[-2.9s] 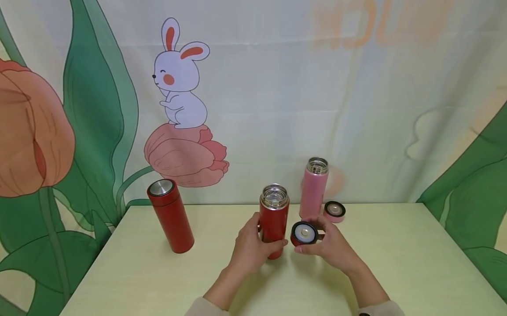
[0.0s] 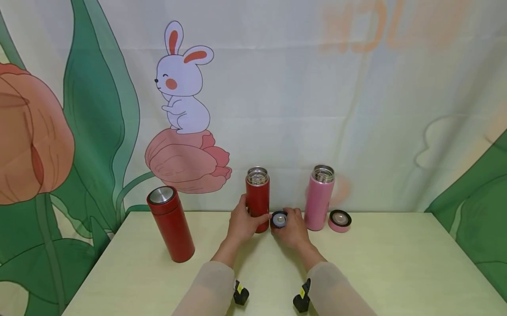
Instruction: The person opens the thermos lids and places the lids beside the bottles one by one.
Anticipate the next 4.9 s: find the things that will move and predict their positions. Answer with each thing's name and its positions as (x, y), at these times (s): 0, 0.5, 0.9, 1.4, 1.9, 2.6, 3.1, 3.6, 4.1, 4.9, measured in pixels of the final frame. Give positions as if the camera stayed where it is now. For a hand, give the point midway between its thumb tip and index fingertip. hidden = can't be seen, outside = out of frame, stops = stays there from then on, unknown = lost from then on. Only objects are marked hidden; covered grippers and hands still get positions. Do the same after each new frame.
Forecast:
red thermos bottle: (173, 226) (173, 226) (173, 226) (173, 226) (173, 226) (173, 226) (173, 227) (172, 227) (177, 229) (198, 235)
red lid with shiny steel top: (162, 197) (162, 197) (162, 197) (162, 197) (162, 197) (162, 197) (163, 198) (164, 198) (168, 198) (192, 202)
left hand: (256, 199) (249, 202) (243, 212) (230, 230) (203, 244) (175, 234) (179, 224) (179, 223) (184, 225) (203, 229)
right hand: (271, 213) (273, 217) (273, 222) (256, 233) (230, 237) (202, 236) (192, 234) (189, 235) (195, 232) (208, 232)

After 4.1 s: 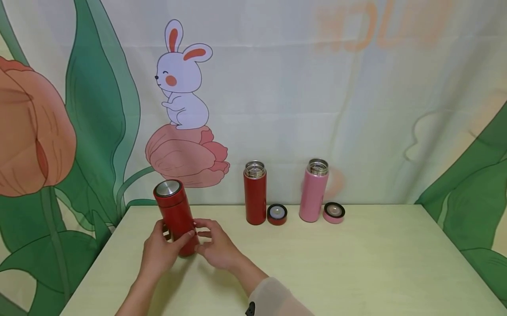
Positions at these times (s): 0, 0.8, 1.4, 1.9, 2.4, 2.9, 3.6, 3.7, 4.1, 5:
red thermos bottle: (177, 220) (198, 226) (221, 227) (243, 227) (264, 231) (271, 235) (277, 239) stops
red lid with shiny steel top: (169, 191) (192, 195) (217, 197) (241, 196) (264, 200) (273, 204) (278, 209) stops
left hand: (184, 217) (203, 221) (222, 222) (242, 222) (260, 226) (266, 228) (271, 233) (271, 233) (271, 234) (276, 231)
right hand: (194, 224) (208, 224) (224, 226) (243, 225) (259, 228) (264, 232) (268, 237) stops

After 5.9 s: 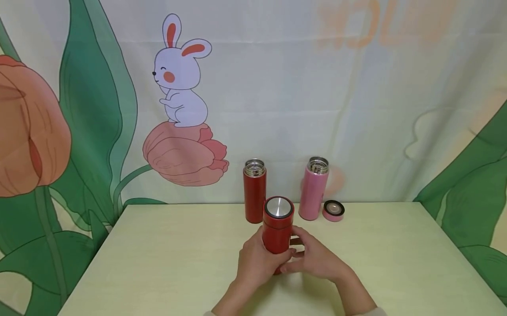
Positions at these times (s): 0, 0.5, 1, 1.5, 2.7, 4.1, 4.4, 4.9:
right hand: (272, 236) (275, 225) (271, 212) (269, 207) (265, 211) (266, 209) stops

